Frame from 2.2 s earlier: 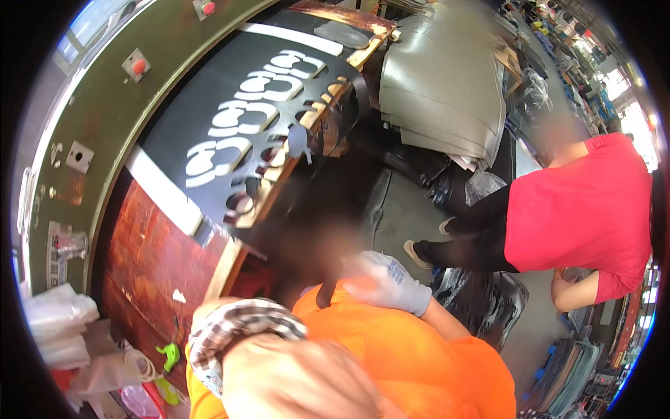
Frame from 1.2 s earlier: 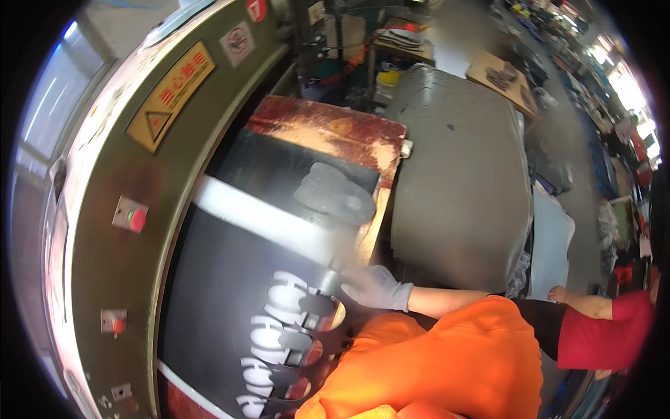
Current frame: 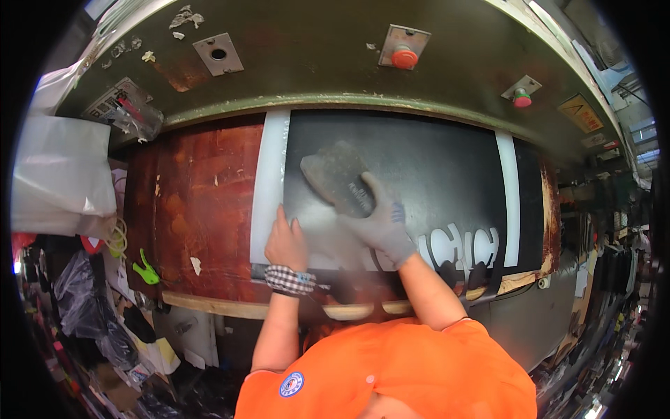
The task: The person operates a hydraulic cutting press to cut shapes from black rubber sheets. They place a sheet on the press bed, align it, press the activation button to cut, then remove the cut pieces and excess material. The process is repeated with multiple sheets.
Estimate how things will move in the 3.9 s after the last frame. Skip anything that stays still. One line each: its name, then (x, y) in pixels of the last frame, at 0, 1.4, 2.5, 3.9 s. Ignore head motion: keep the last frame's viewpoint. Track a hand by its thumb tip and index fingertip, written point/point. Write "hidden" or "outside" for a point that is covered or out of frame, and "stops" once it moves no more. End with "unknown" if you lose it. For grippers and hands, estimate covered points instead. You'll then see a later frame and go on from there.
grey metal cutting die: (338, 180) hidden (390, 91) hidden
black rubber sheet: (396, 189) (443, 157) (401, 116) (406, 73)
white cutting board: (389, 189) (461, 153) (400, 107) (404, 69)
red wooden sliding table: (199, 209) (534, 174) (204, 145) (220, 107)
left hand: (294, 221)/(280, 206) (303, 134)/(294, 134) (288, 207)/(276, 205) (287, 110)/(285, 118)
right hand: (349, 219)/(368, 178) (484, 156)/(486, 160) (393, 132)/(408, 101) (494, 130)/(494, 131)

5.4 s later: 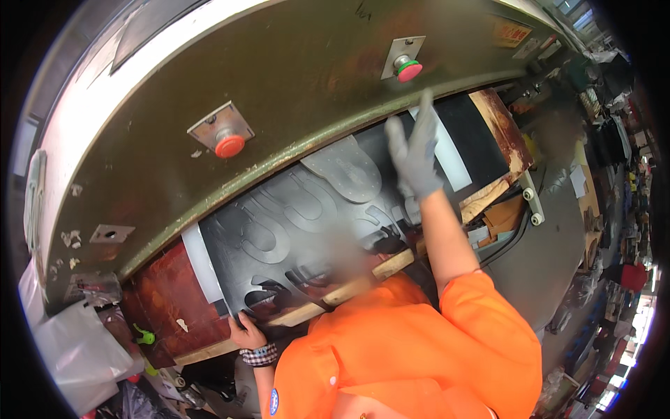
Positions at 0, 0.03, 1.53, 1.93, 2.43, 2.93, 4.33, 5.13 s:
grey metal cutting die: (345, 170) (345, 170) (363, 209) (412, 194) (393, 124) (393, 124) (464, 171) (480, 181)
black rubber sheet: (309, 225) (307, 223) (329, 225) (325, 223) (308, 215) (305, 197) (319, 206) (319, 206)
white cutting board: (319, 215) (318, 213) (333, 218) (331, 215) (316, 203) (305, 190) (438, 161) (438, 161)
red wooden sliding table: (167, 309) (165, 306) (172, 314) (171, 311) (164, 298) (153, 290) (174, 334) (174, 334)
left hand: (240, 313)/(244, 316) (236, 309)/(241, 312) (258, 339)/(251, 338) (259, 342)/(253, 340) (211, 283)/(211, 285) (193, 259)/(198, 263) outside (418, 257)/(417, 235)
right hand: (384, 123)/(427, 93) (384, 108)/(430, 80) (376, 239)/(393, 191) (411, 228)/(433, 189) (369, 79)/(433, 52) (412, 135)/(436, 120) (461, 188)/(470, 167) (442, 248)/(425, 216)

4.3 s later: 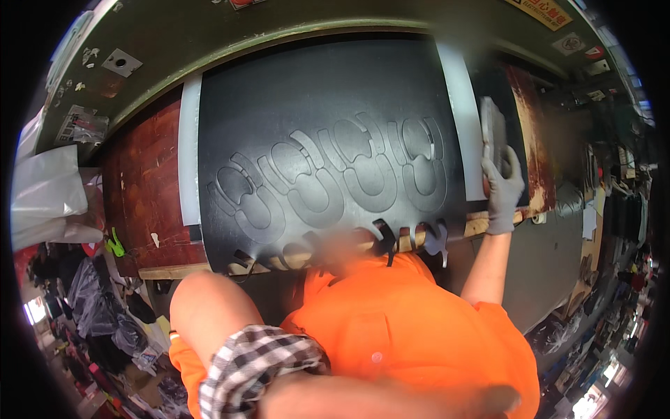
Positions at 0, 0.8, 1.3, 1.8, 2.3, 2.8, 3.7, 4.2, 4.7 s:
grey metal cutting die: (493, 136) (504, 171) stops
black rubber sheet: (327, 141) (327, 141) (327, 141) (327, 141) (337, 134) (344, 129) (334, 127) (326, 132) (328, 131)
stack of black U-shaped rubber pieces: hidden (415, 185) (387, 153) (275, 26) (300, 75) (322, 118) (251, 156) (258, 224) (249, 203)
left hand: outside (413, 211)/(421, 187) (380, 140)/(384, 162) (261, 41)/(265, 62) (373, 241)/(382, 216) (273, 86)/(270, 113) (199, 141)/(210, 160) (261, 249)/(255, 228) (228, 200)/(232, 195)
right hand: (483, 161)/(499, 148) (442, 212)/(436, 173) (420, 201)/(441, 177) (400, 221)/(418, 200) (404, 220)/(395, 232) (348, 253)/(353, 215) (298, 253)/(313, 235) (284, 217)/(289, 236) (256, 252)/(265, 242)

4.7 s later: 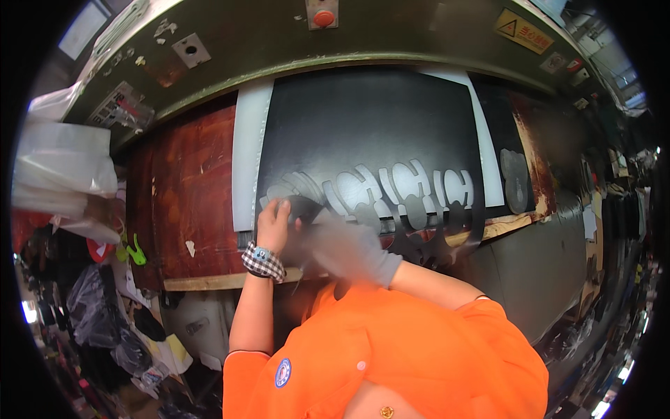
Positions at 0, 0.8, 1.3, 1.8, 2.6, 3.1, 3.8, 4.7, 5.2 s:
grey metal cutting die: (514, 180) (514, 180) (514, 180) (514, 180) (514, 180) (514, 180) (513, 175) (340, 142) (298, 125)
black rubber sheet: (372, 152) (374, 156) (371, 153) (368, 159) (362, 157) (371, 159) (358, 165) (373, 149) (365, 144)
red wooden sliding table: (188, 199) (188, 199) (188, 199) (188, 199) (188, 199) (188, 199) (188, 199) (188, 199) (188, 169)
stack of black U-shaped rubber pieces: (300, 211) (246, 171) (243, 176) (191, 198) (150, 206) (192, 206) stops
left hand: (285, 202)/(285, 202) (216, 146)/(227, 159) (228, 168)/(232, 169) (140, 213)/(157, 232) (156, 210)/(142, 200) (242, 239)/(226, 222) (252, 210)/(242, 204) (274, 192)/(260, 181) (263, 166)/(257, 153)
right hand: (319, 248)/(328, 238) (313, 244)/(304, 219) (303, 196)/(319, 189) (319, 182)/(318, 196) (433, 179)/(427, 184) (486, 208)/(492, 207) (501, 196)/(521, 184) (366, 174)/(373, 144) (340, 133)/(356, 102)

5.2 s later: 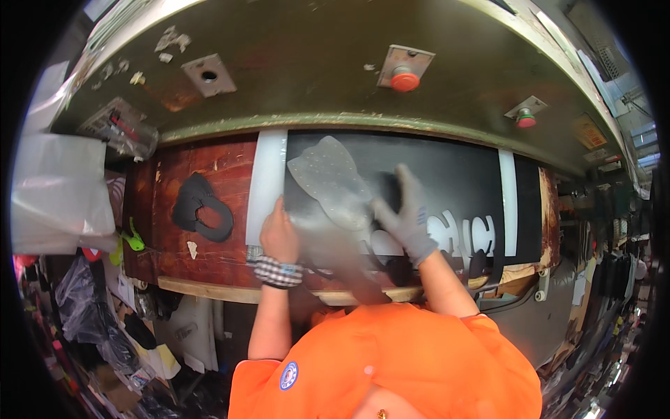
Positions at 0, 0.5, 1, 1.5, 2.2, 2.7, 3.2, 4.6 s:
grey metal cutting die: (332, 183) (332, 183) (332, 183) (328, 173) (382, 174) hidden hidden (434, 184)
black rubber sheet: (393, 199) (382, 173) (392, 175) (396, 199) (392, 208) (358, 184) (449, 163) (387, 207)
white cutting board: (387, 192) (378, 172) (377, 172) (388, 190) (386, 202) (375, 175) (437, 142) (386, 202)
red wooden sliding table: (199, 215) (197, 179) (214, 172) (197, 207) (189, 212) (197, 174) (551, 199) (186, 206)
left hand: (284, 217)/(278, 200) (276, 184)/(272, 200) (270, 192)/(269, 205) (279, 248)/(272, 254) (282, 269)/(273, 269) (266, 184)/(260, 187) (356, 150)/(346, 147) (276, 277)/(266, 272)
right hand: (378, 204)/(402, 169) (504, 119)/(502, 125) (500, 192)/(501, 194) (352, 217)/(366, 170) (384, 220)/(405, 174) (488, 122)/(485, 129) (485, 179)/(486, 184) (426, 224)/(453, 191)

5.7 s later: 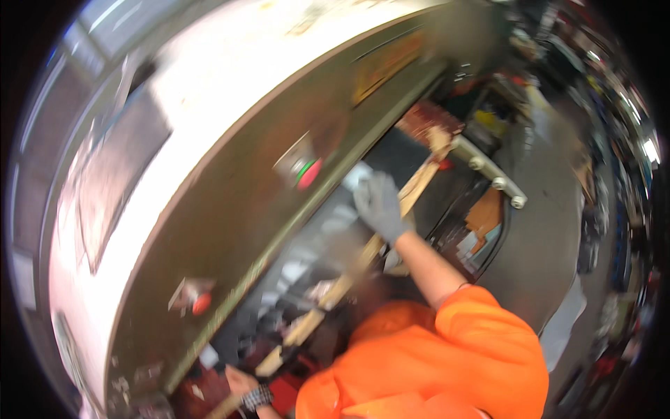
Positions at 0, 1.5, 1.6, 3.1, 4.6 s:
black rubber sheet: (293, 278) (302, 292) (299, 289) (305, 293) (298, 294)
white cutting board: (288, 264) (304, 280) (301, 277) (299, 286) (290, 291)
left hand: (228, 367)/(231, 368) (273, 395)/(268, 395) (269, 392)/(264, 393) (262, 382)/(260, 383) (257, 374)/(252, 376)
right hand: (353, 193)/(357, 186) (355, 260)/(357, 226) (349, 253)/(352, 221) (358, 264)/(358, 225) (308, 156)/(312, 159)

